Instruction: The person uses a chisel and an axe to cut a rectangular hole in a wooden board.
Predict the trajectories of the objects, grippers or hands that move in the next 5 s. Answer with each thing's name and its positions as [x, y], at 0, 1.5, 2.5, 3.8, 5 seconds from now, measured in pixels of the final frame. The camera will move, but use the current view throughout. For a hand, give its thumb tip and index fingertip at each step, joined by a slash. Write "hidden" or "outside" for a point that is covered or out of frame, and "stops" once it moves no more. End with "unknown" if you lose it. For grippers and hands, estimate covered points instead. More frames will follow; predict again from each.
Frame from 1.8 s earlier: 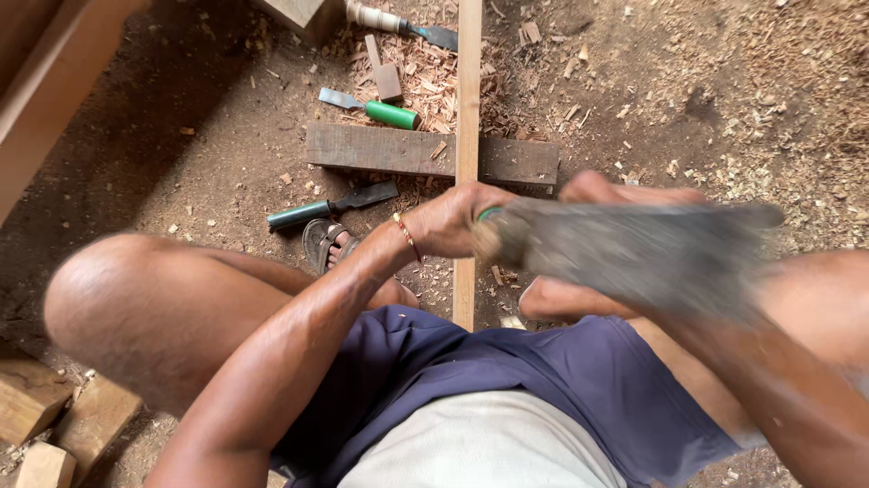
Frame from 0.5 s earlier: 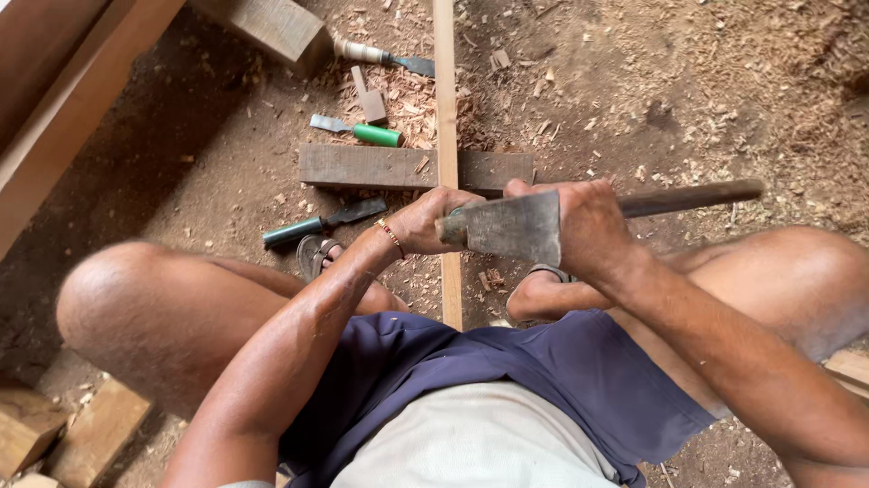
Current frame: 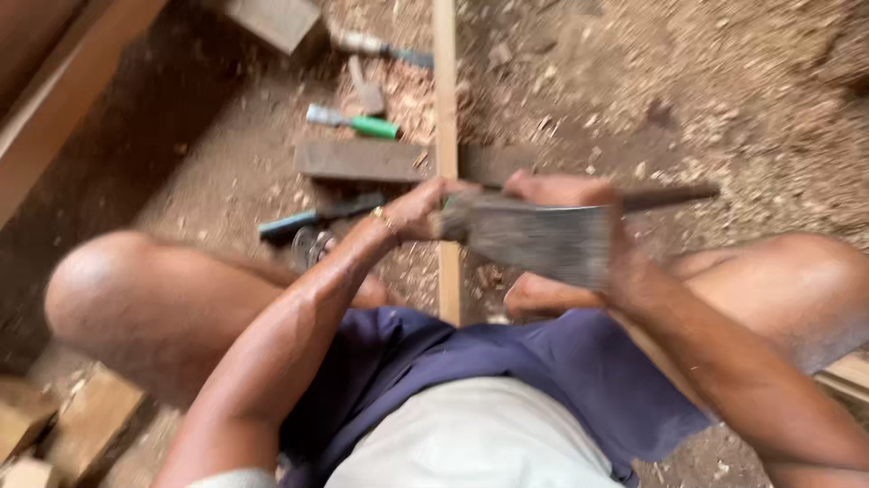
green-handled chisel: hidden [412, 98] [420, 111] [417, 130] [421, 139]
axe with wooden handle: [557, 228] [611, 117] [611, 92] [592, 117] [570, 129]
left hand: [475, 241]/[487, 220] [440, 122]/[427, 82] [437, 137]/[436, 107] [435, 161]/[430, 138] [434, 171]/[431, 146]
right hand: [507, 205]/[518, 205] [546, 112]/[555, 115] [543, 100]/[552, 102] [523, 130]/[534, 129] [507, 140]/[522, 137]

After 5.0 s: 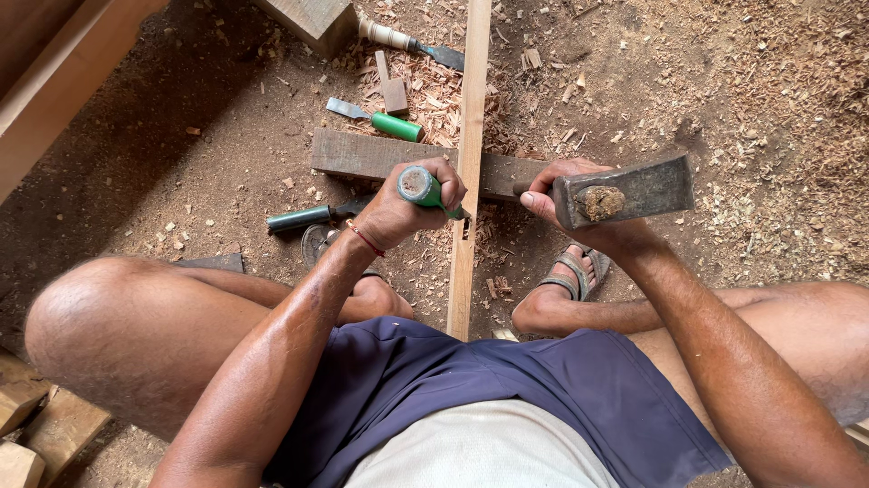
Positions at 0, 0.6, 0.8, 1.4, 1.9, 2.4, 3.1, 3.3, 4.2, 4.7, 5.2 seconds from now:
green-handled chisel: [433, 194] [470, 243] [468, 245] [467, 247] [465, 249] [476, 252] [458, 151] [420, 146] [416, 199] [414, 206] [402, 230]
axe with wooden handle: [591, 198] [628, 272] [586, 271] [571, 272] [559, 271] [567, 302] [624, 202] [646, 183] [628, 182] [611, 189] [571, 194]
left hand: [444, 227]/[443, 203] [485, 274]/[485, 250] [495, 283]/[502, 250] [494, 285]/[513, 254] [487, 270]/[493, 252] [484, 275]/[487, 251] [505, 162]/[485, 155] [472, 156]/[454, 142] [424, 220]/[427, 195] [420, 231]/[423, 209] [445, 251]/[449, 222]
right hand: [524, 202]/[539, 198] [543, 236]/[555, 219] [526, 262]/[535, 227] [550, 263]/[555, 246] [510, 285]/[541, 243] [504, 288]/[535, 245] [564, 190]/[572, 187] [582, 171]/[584, 174] [557, 177]/[568, 181] [540, 189]/[548, 190] [525, 213]/[535, 199]

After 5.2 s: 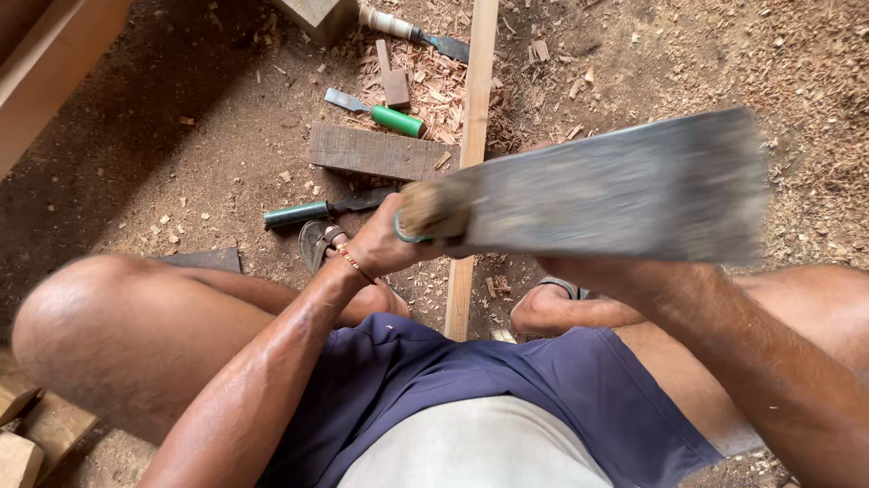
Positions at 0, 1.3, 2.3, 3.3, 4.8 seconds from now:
green-handled chisel: [405, 230] hidden [466, 235] [568, 266] [502, 268]
axe with wooden handle: [577, 197] [540, 279] [723, 285] [782, 301] [624, 292]
left hand: [449, 252]/[452, 223] [485, 284]/[489, 257] [510, 262]/[485, 249] [552, 293]/[597, 237] [502, 299]/[536, 268]
right hand: [530, 215]/[540, 201] [519, 261]/[539, 258] [598, 241]/[624, 251] [861, 289]/[835, 325] [580, 285]/[583, 270]

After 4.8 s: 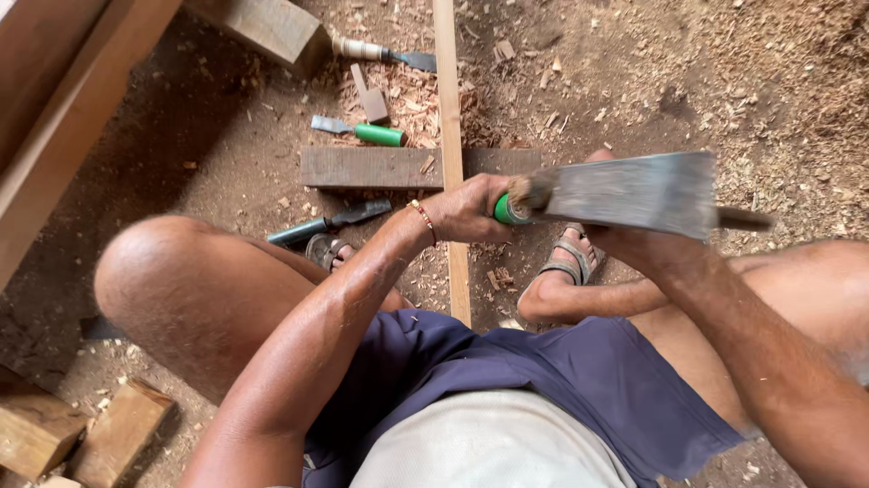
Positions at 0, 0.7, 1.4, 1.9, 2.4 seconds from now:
green-handled chisel: [505, 209] [483, 212] [494, 209] [502, 207] [450, 76]
axe with wooden handle: [625, 198] [591, 207] [562, 208] [609, 199] [673, 149]
left hand: [509, 239]/[538, 204] [506, 241]/[532, 199] [502, 239]/[527, 202] [524, 231]/[517, 203] [447, 48]/[440, 49]
right hand: [582, 201]/[582, 183] [554, 220]/[551, 199] [540, 211]/[537, 184] [559, 187]/[554, 169] [602, 134]/[606, 136]

